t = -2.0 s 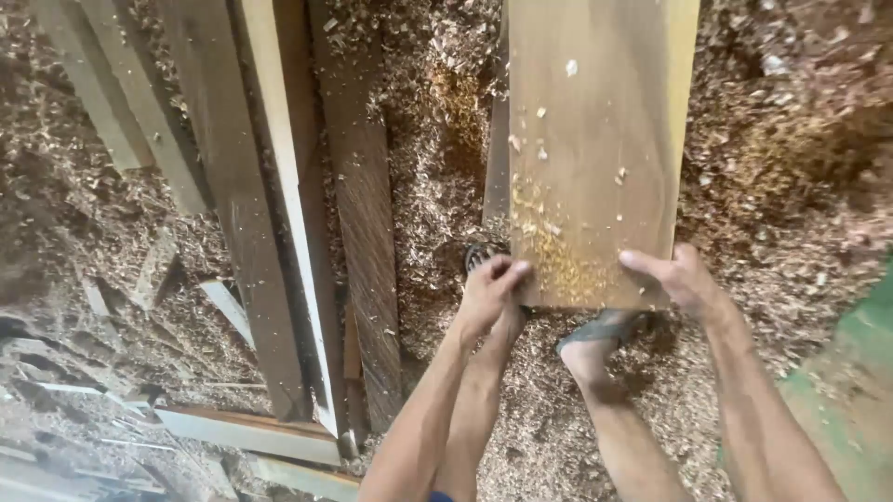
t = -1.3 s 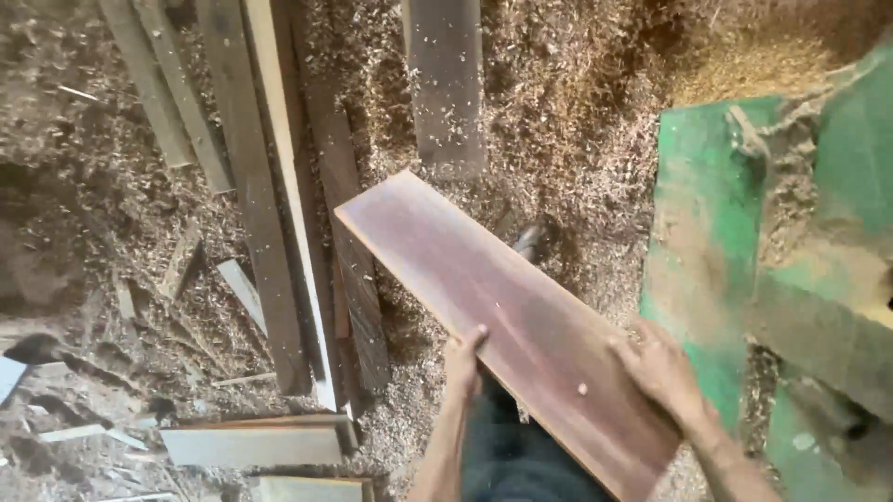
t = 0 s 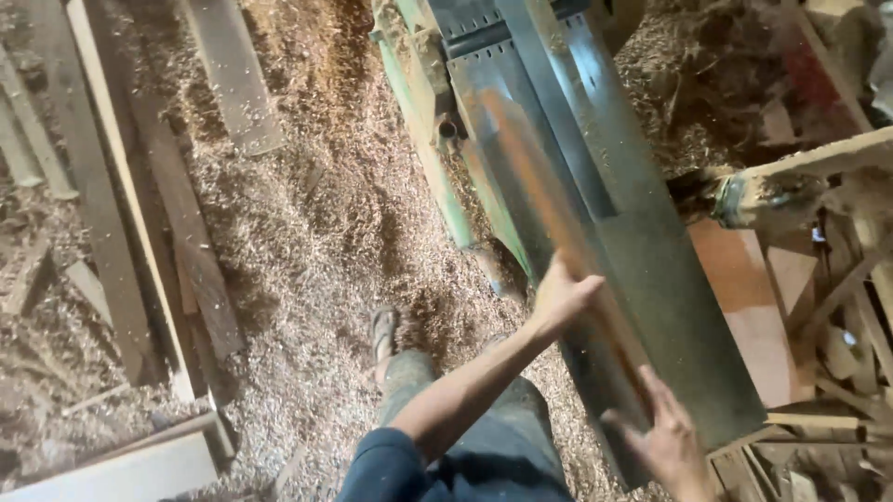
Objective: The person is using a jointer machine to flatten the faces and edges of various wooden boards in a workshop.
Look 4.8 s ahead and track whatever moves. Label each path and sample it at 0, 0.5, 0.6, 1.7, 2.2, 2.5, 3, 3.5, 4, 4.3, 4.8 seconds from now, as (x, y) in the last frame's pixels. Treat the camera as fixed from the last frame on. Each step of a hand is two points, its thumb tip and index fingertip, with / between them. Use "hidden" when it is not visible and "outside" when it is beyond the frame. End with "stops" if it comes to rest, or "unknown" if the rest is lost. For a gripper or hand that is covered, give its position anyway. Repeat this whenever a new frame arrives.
wide tan and reddish-brown wooden board: (561, 244) (633, 225) (635, 217) (537, 30) outside outside (537, 56) (602, 167) (576, 114) (551, 61) outside
left hand: (597, 277)/(570, 250) (690, 233)/(604, 195) (690, 221)/(603, 186) (483, 21)/(472, 42) (346, 303)/(337, 329) (347, 198)/(333, 209) (546, 59)/(543, 72) (672, 191)/(594, 176) (628, 100)/(565, 105) (594, 20)/(539, 49) outside
right hand: (621, 415)/(640, 365) (705, 356)/(712, 336) (701, 364)/(715, 331) (590, 123)/(622, 97) outside unknown

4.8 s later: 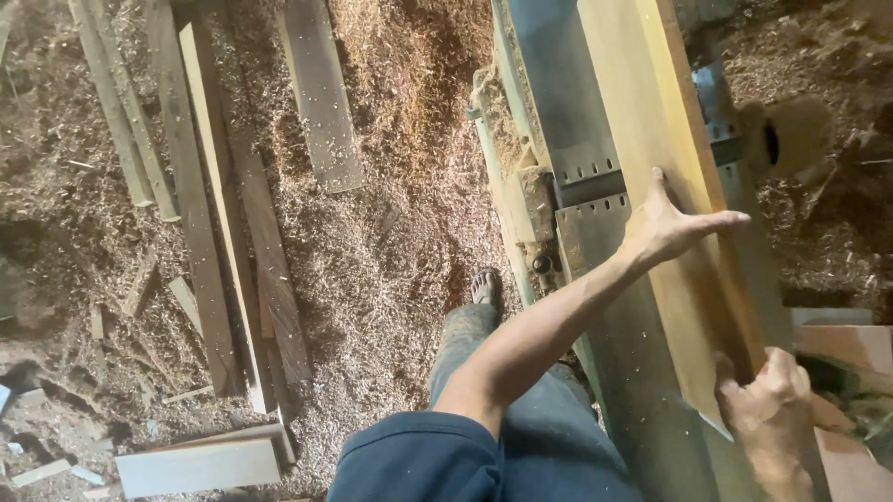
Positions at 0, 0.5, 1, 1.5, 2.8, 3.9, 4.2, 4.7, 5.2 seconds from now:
wide tan and reddish-brown wooden board: (663, 174) (663, 155) (655, 133) (647, 54) (349, 494) (206, 475) stops
left hand: (737, 207)/(648, 168) (625, 106)/(573, 92) (425, 322)/(396, 329) (415, 339)/(395, 344) outside outside (234, 444)/(241, 434) (233, 275)/(230, 267) (310, 185)/(308, 183)
right hand: (717, 360)/(765, 362) (704, 280)/(749, 272) (686, 193)/(721, 187) (681, 90)/(713, 84) (371, 475)/(393, 468) (321, 430)/(330, 425) (415, 374)/(419, 377) (336, 266)/(349, 266) (330, 175)/(337, 176)

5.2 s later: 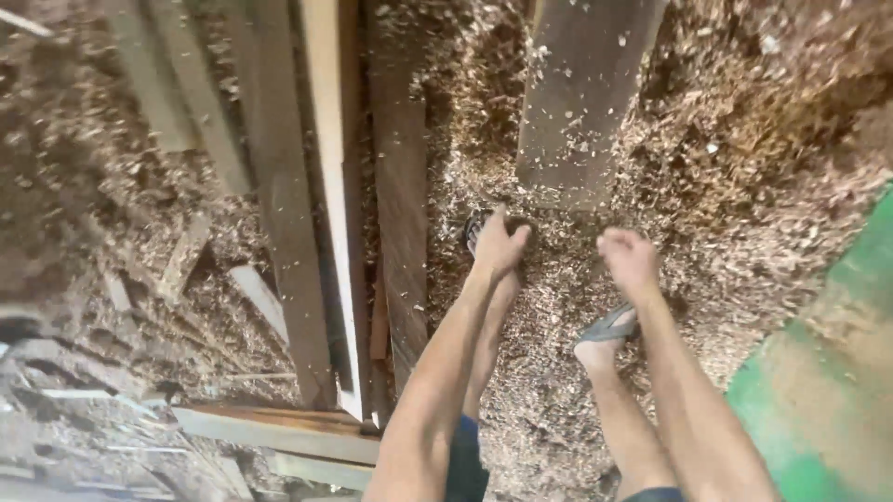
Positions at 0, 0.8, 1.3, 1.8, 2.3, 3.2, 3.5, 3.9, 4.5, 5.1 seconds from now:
wide brown wooden board with yellow edge: (586, 84) (618, 125) (776, 360) outside outside outside outside outside outside outside
left hand: (531, 235)/(510, 208) (580, 302)/(564, 293) (688, 394)/(640, 349) outside outside outside outside outside outside outside
right hand: (593, 251)/(598, 244) (618, 246)/(626, 242) (809, 439)/(810, 409) outside outside outside outside outside outside outside

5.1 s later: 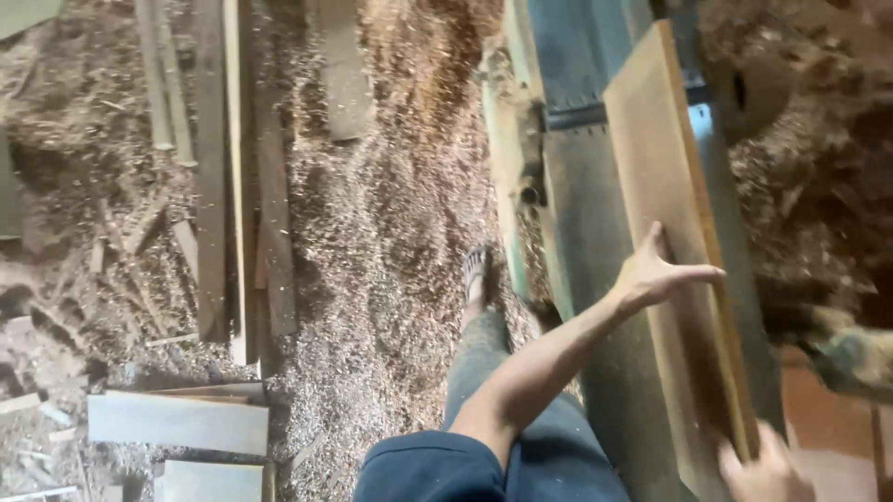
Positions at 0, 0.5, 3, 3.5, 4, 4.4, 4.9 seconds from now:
wide brown wooden board with yellow edge: (677, 251) (653, 158) (689, 215) (658, 140) (642, 100) (635, 59) outside
left hand: (720, 270)/(652, 223) (617, 99)/(569, 87) (758, 301)/(683, 243) (713, 145)/(646, 139) (609, 59)/(569, 58) (420, 231)/(392, 237) (422, 259)/(409, 263)
right hand: (716, 441)/(742, 420) (686, 304)/(732, 296) unknown

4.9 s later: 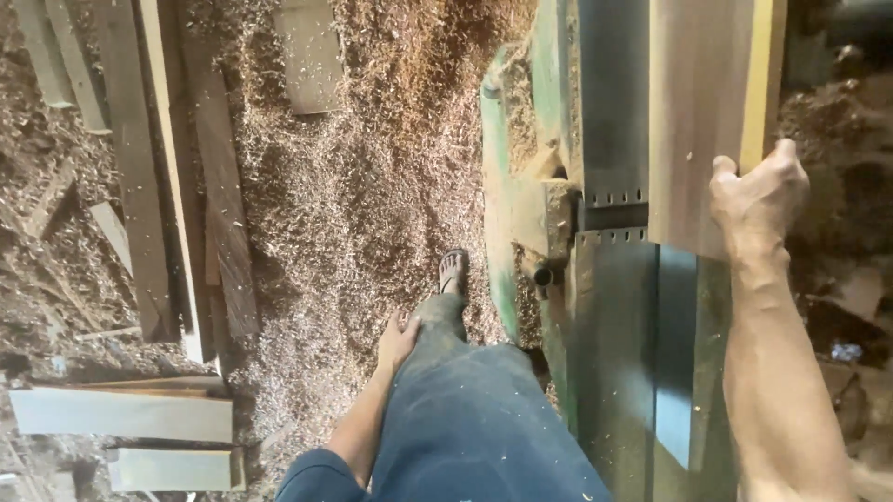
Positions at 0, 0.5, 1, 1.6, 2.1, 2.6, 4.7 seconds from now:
wide brown wooden board with yellow edge: (712, 98) (632, 28) (423, 353) outside outside (123, 414) (123, 414)
wide golden-tan wooden board: (310, 49) (310, 49) (310, 49) (310, 49) (310, 49) (310, 49) (269, 14)
left hand: (417, 317)/(399, 309) (436, 322)/(430, 311) (407, 426)/(381, 388) outside outside (236, 454)/(240, 444) (262, 81)/(271, 98)
right hand: (726, 157)/(765, 155) (684, 148)/(716, 139) (514, 346)/(526, 349) outside outside (387, 371)/(383, 372) (346, 205)/(369, 196)

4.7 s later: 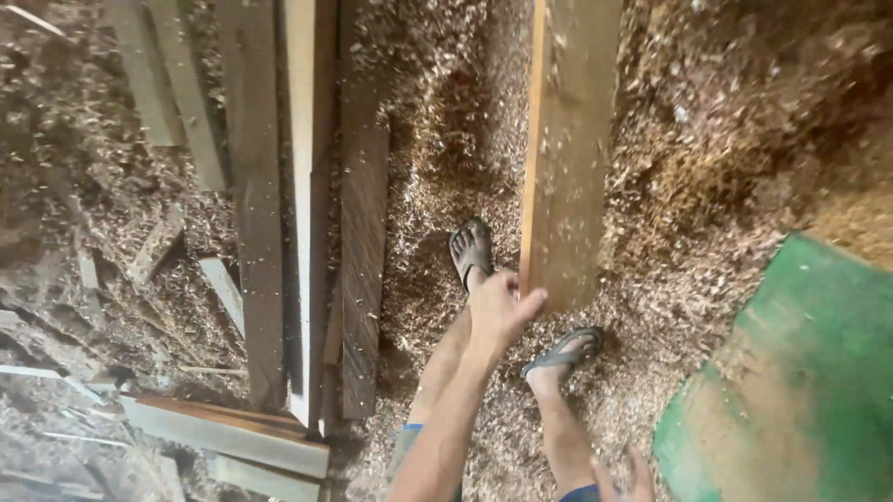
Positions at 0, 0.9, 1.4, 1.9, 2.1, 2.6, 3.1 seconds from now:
wide golden-tan wooden board: (569, 146) outside outside outside outside outside outside
left hand: (539, 290)/(536, 302) outside outside outside outside outside outside
right hand: (598, 460)/(630, 447) outside unknown

